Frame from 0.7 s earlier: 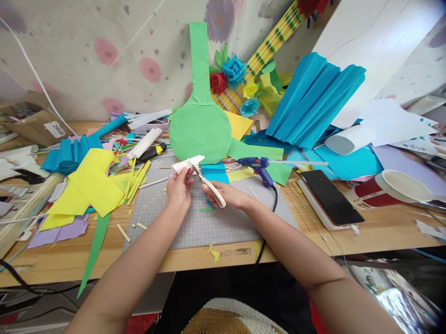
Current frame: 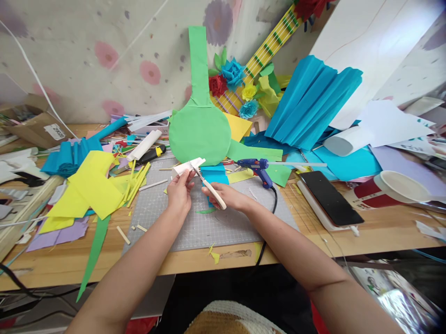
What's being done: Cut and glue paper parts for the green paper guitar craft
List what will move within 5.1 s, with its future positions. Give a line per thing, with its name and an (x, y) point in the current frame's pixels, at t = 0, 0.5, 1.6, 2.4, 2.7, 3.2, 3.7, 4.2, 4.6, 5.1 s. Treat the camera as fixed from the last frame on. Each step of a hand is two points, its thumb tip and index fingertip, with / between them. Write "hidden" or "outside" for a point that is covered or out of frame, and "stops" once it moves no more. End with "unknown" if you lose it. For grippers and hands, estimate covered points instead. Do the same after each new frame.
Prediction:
white-handled scissors: (210, 188) (210, 188) (215, 183) (213, 182) (213, 182) (215, 183) (213, 183) (212, 182) (214, 180) (219, 188)
curled white paper sheet: (188, 167) (188, 166) (184, 169) (187, 170) (189, 174) (189, 176) (187, 175) (188, 175) (185, 179) (168, 176)
left hand: (189, 170)/(187, 169) (187, 170)/(186, 169) (186, 171)/(178, 163) (188, 172)/(177, 166) (187, 172)/(176, 167) (189, 173)/(178, 167) (191, 174)/(179, 168) (190, 173)/(178, 168) (189, 173)/(177, 168) (193, 174)/(186, 169)

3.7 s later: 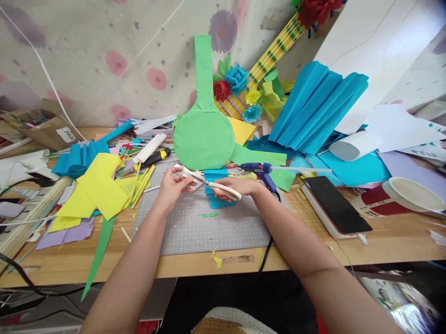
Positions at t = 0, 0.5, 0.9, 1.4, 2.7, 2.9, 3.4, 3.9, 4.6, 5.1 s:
white-handled scissors: (216, 186) (215, 185) (218, 183) (223, 193) (229, 199) stops
blue hot glue gun: (260, 171) (260, 171) (260, 171) (260, 171) (233, 179) (234, 178) (232, 180) stops
curled white paper sheet: (191, 178) (191, 178) (189, 182) (173, 181) stops
small white paper tube: hidden hidden (184, 174) (192, 176) (193, 176) (194, 177) (195, 177) stops
left hand: (195, 177)/(183, 171) (194, 176)/(182, 171) (193, 176)/(181, 171) (196, 177)/(190, 172) (199, 179)/(192, 173) (200, 179)/(194, 173) (201, 179)/(194, 173) (203, 180)/(196, 173) (208, 183)/(199, 175) (210, 184)/(201, 175)
right hand: (212, 191)/(220, 195) (211, 193)/(220, 194) (213, 189)/(222, 190) (230, 194)/(231, 188) (228, 186)/(225, 181) (228, 185)/(225, 179) (226, 187)/(225, 181) (225, 187)/(224, 180) stops

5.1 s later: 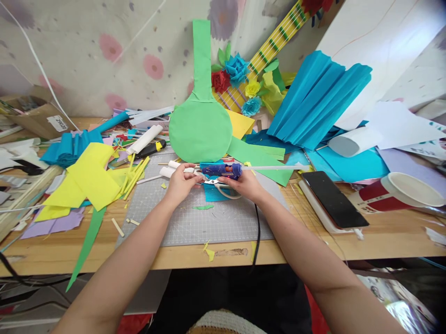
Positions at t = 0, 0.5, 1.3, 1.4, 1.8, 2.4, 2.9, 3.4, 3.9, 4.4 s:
blue hot glue gun: (226, 171) (233, 164) (254, 161) (255, 162) stops
small white paper tube: (192, 171) (193, 170) (189, 167) (190, 167) (203, 171) (206, 174) (206, 173) (206, 173) (208, 175) (208, 178)
left hand: (204, 176)/(196, 167) (204, 177)/(195, 166) (195, 169)/(186, 162) (195, 168)/(186, 163) (206, 173)/(197, 165) (213, 175)/(200, 168) (212, 175)/(198, 167) (213, 176)/(199, 165) (206, 167)/(204, 170) (210, 171)/(203, 179)
right hand: (218, 179)/(216, 173) (224, 170)/(225, 172) (247, 170)/(251, 168) (251, 174)/(259, 169) (227, 176)/(234, 167) (208, 177)/(218, 164) (209, 179)/(217, 166) (210, 178)/(215, 167) (211, 178)/(216, 173) (208, 179)/(211, 182)

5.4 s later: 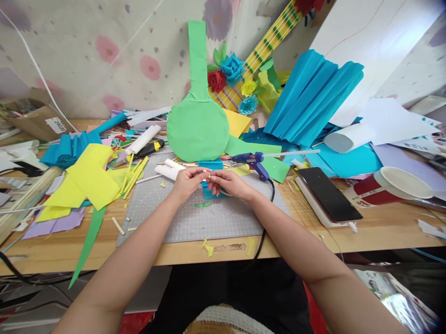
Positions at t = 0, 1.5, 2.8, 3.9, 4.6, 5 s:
curled white paper sheet: (167, 171) (167, 171) hidden (141, 163) (155, 169) (203, 171)
small white paper tube: (207, 174) (175, 168) (178, 175) (178, 175) (181, 176) hidden
left hand: (210, 173)/(210, 173) (174, 159)/(175, 164) (173, 167)/(174, 167) (146, 167)/(141, 160) (166, 168)/(159, 164) (207, 172)/(199, 165)
right hand: (208, 177)/(209, 184) (219, 174)/(224, 178) (220, 175)/(226, 182) (221, 175)/(220, 174) (186, 183)/(188, 180) (207, 170)/(210, 169)

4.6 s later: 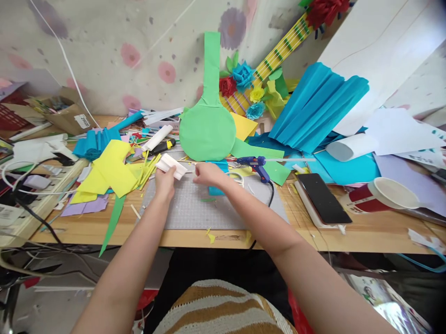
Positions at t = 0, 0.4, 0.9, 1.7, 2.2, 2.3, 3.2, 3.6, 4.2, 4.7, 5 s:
curled white paper sheet: (171, 166) (209, 171) (214, 172) (216, 168) (215, 172) (214, 171) (212, 175) stops
left hand: (178, 165)/(172, 161) (214, 171)/(207, 164) (208, 173)/(205, 168) (210, 171)/(204, 167) (208, 169)/(202, 163) (209, 169)/(204, 164) (209, 169)/(208, 171) (208, 169)/(207, 169) (211, 171)/(209, 170) (207, 169)/(205, 169) (209, 171)/(209, 171)
right hand: (195, 179)/(196, 176) (214, 169)/(217, 169) (220, 170)/(222, 170) (220, 163)/(223, 164) (220, 166)/(222, 167) (220, 165)/(222, 166) (207, 173)/(210, 175) (211, 171)/(213, 171) (209, 176)/(211, 175) (214, 171)/(215, 172) (209, 175)/(210, 176)

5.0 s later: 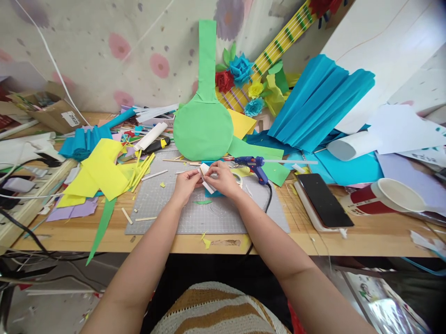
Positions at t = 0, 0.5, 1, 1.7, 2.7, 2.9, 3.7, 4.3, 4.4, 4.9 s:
curled white paper sheet: (207, 178) (206, 178) (206, 181) (209, 187) stops
small white paper tube: hidden hidden hidden (211, 168) (209, 165) (205, 166) (190, 161) (198, 174) (199, 172) (202, 175)
left hand: (205, 173)/(205, 172) (206, 173)/(205, 173) (206, 176)/(207, 176) (192, 162)/(193, 162) (193, 162)/(189, 163) (204, 168)/(202, 169) (192, 167)/(189, 159) (203, 178)/(196, 168) (204, 176)/(196, 167) (199, 175)/(200, 172)
right hand: (204, 177)/(206, 178) (204, 177)/(206, 178) (205, 179)/(206, 179) (212, 175)/(212, 175) (211, 170)/(211, 172) (208, 171)/(209, 173) (193, 164)/(190, 164) (204, 176)/(204, 175) (203, 175)/(203, 174) (202, 172)/(203, 174)

